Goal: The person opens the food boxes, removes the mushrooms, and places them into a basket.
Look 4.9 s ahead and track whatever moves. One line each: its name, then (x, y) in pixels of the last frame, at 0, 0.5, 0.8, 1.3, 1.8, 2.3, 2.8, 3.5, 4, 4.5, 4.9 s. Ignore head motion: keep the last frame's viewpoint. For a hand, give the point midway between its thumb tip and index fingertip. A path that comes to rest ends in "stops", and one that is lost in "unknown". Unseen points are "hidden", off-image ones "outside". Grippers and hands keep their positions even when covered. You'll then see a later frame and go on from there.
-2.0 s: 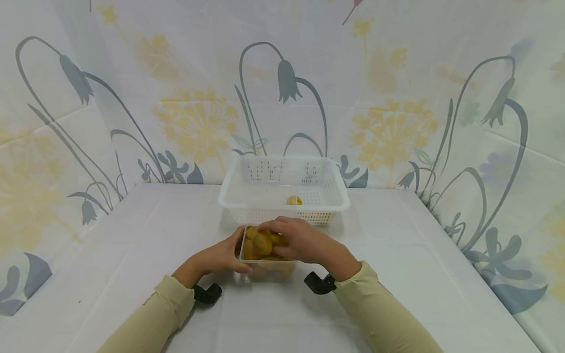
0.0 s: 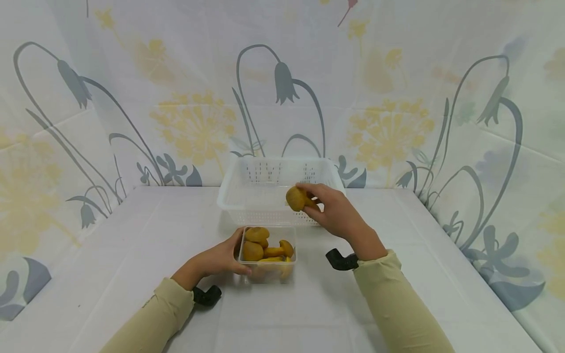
yellow-brown mushroom with large round cap: (298, 199) (305, 192) (307, 191) (308, 192) (306, 193) (306, 194) (304, 195) hidden hidden hidden hidden
right hand: (302, 198) (309, 191) (311, 189) (312, 189) (312, 191) (312, 191) (311, 192) (309, 196) (305, 198) (300, 198) (293, 202)

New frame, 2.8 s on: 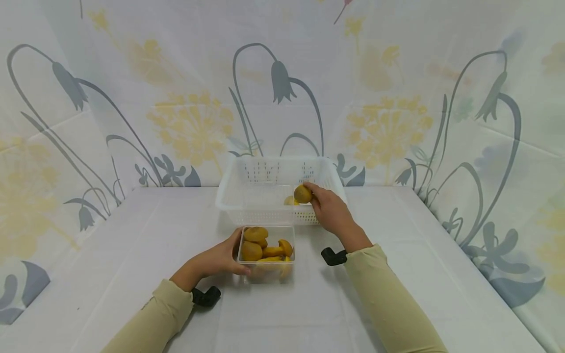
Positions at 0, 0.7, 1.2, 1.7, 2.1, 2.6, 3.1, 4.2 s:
right hand: (309, 191) (308, 196) (303, 197) (298, 197) (291, 201) (280, 209) (270, 220) (257, 233)

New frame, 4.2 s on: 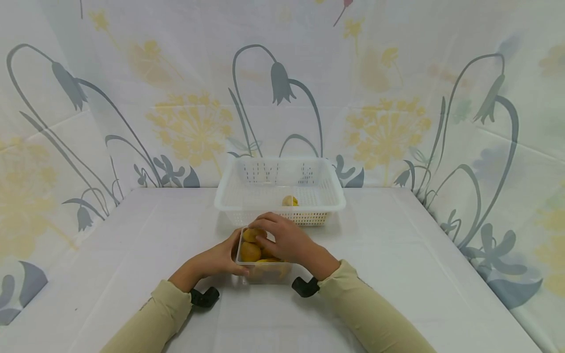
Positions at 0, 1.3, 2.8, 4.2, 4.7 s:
yellow mushroom with thick stem: (252, 235) (256, 238) (263, 235) (275, 217) (283, 209)
right hand: (256, 233) (256, 239) (261, 235) (278, 213) (287, 204)

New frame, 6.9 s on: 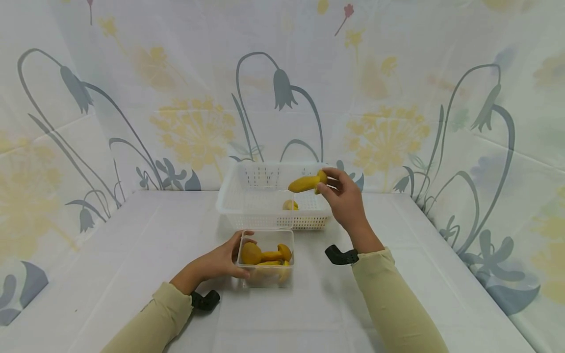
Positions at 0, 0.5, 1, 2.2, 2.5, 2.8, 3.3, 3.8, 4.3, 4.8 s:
yellow mushroom with thick stem: (307, 182) (310, 183) (309, 186) (312, 194) (301, 205) stops
right hand: (322, 178) (323, 179) (318, 190) (317, 198) (317, 196) (317, 198) (312, 200) (302, 201) (290, 210) (280, 224)

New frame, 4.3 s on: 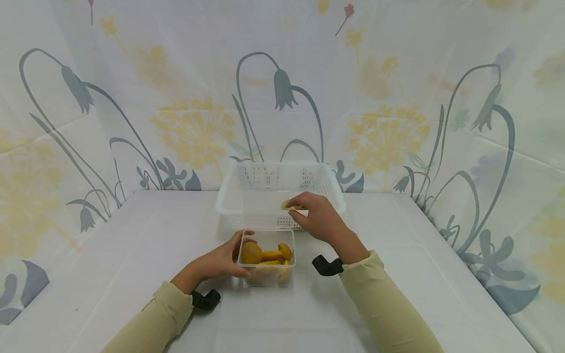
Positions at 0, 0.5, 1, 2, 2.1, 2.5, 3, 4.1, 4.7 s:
right hand: (290, 210) (280, 224) (274, 234) (272, 251) (271, 253) (274, 253) (282, 255) (278, 246) (282, 248)

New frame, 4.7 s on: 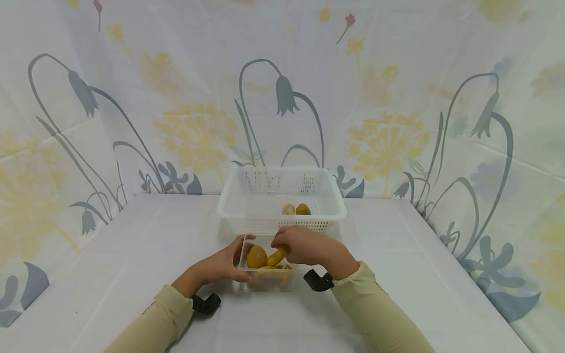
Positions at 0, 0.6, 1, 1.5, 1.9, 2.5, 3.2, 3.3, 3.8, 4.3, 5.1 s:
yellow mushroom with slender stem: (279, 254) (278, 250) (285, 247) (290, 242) (293, 233) (298, 217) (308, 202) (308, 202) (313, 197) stops
right hand: (283, 252) (279, 252) (285, 244) (290, 236) (294, 229) (302, 215) (311, 202) (311, 201) (315, 195) (320, 190) (321, 196)

